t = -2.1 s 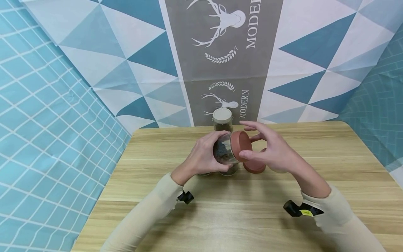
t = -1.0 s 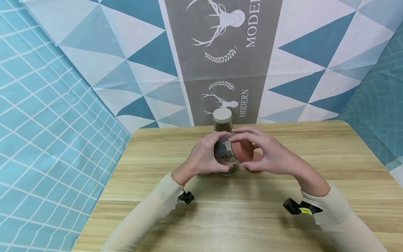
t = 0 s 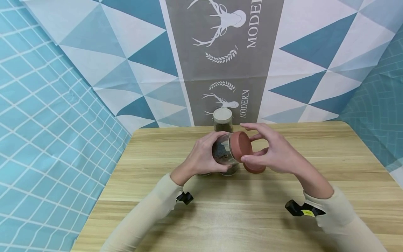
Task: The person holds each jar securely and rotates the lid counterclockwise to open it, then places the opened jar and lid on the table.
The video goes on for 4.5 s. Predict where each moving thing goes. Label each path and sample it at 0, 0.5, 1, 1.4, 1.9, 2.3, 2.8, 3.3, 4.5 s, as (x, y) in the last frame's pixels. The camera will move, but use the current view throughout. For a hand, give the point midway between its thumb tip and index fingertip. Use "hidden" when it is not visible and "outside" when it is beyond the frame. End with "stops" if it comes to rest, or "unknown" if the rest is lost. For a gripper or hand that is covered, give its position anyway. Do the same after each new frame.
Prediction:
red jar lid: (241, 146) (243, 145) (243, 146) (243, 149) (244, 149) (242, 145) (244, 144) (244, 145) (251, 146)
right hand: (239, 143) (234, 143) (233, 146) (234, 152) (234, 151) (237, 143) (236, 140) (235, 143) (242, 148)

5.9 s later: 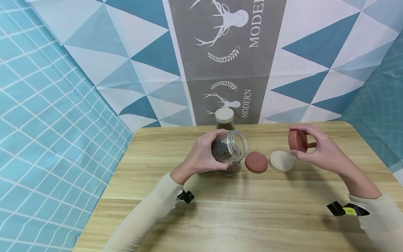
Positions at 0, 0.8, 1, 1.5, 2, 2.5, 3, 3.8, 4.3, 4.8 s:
glass jar of coffee beans: (229, 147) (228, 146) (228, 146) (228, 146) (228, 146) (228, 146) (228, 146) (227, 142) (216, 142) (200, 144)
red jar lid: (298, 141) (304, 142) (304, 143) (304, 147) (302, 154) (302, 158) stops
left hand: (226, 148) (226, 147) (225, 147) (225, 147) (226, 148) (227, 149) (227, 148) (226, 143) (215, 144) (199, 145)
right hand: (290, 141) (295, 143) (294, 145) (294, 150) (294, 155) (294, 159) stops

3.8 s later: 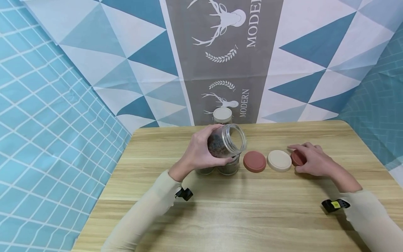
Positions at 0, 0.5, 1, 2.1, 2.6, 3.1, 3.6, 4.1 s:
glass jar of coffee beans: (225, 141) (215, 142) (198, 144) (167, 143) (162, 142) (170, 147) (174, 151) (176, 154)
left hand: (224, 143) (213, 144) (197, 145) (168, 143) (164, 140) (170, 145) (173, 150) (175, 153)

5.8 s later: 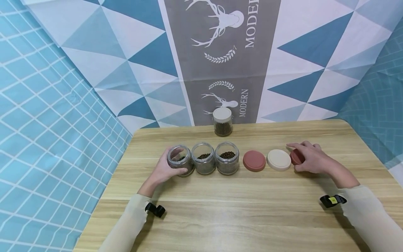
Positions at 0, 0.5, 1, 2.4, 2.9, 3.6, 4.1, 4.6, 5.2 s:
left hand: (179, 158) (175, 147) (177, 144) (178, 144) (179, 146) (177, 146) (177, 149) stops
right hand: (291, 158) (290, 157) (289, 155) (261, 127) (245, 124) (225, 120) (216, 121) (211, 117) (212, 121)

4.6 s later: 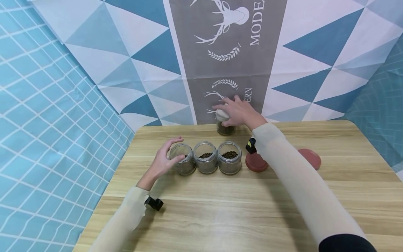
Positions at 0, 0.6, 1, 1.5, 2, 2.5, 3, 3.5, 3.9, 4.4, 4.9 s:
glass jar with cream lid: (225, 122) (225, 123) (226, 123) (228, 126) (227, 126) (227, 125) (225, 117) (224, 114) (224, 112) (226, 112) (234, 113)
right hand: (214, 116) (215, 120) (215, 122) (216, 123) (217, 124) (217, 124) (216, 115) (217, 112) (218, 111) (220, 113) (229, 115)

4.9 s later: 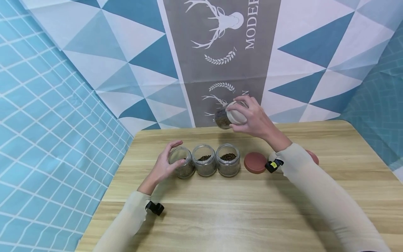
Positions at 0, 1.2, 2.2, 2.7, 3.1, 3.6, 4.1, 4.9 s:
glass jar with cream lid: (231, 115) (245, 134) (243, 150) (240, 154) (241, 154) (239, 157) (235, 160) (233, 164)
left hand: (179, 151) (179, 150) (180, 145) (185, 146) (196, 151) (210, 158) (223, 162) (229, 163)
right hand: (226, 117) (248, 137) (248, 155) (244, 157) (246, 158) (245, 162) (240, 166) (237, 168)

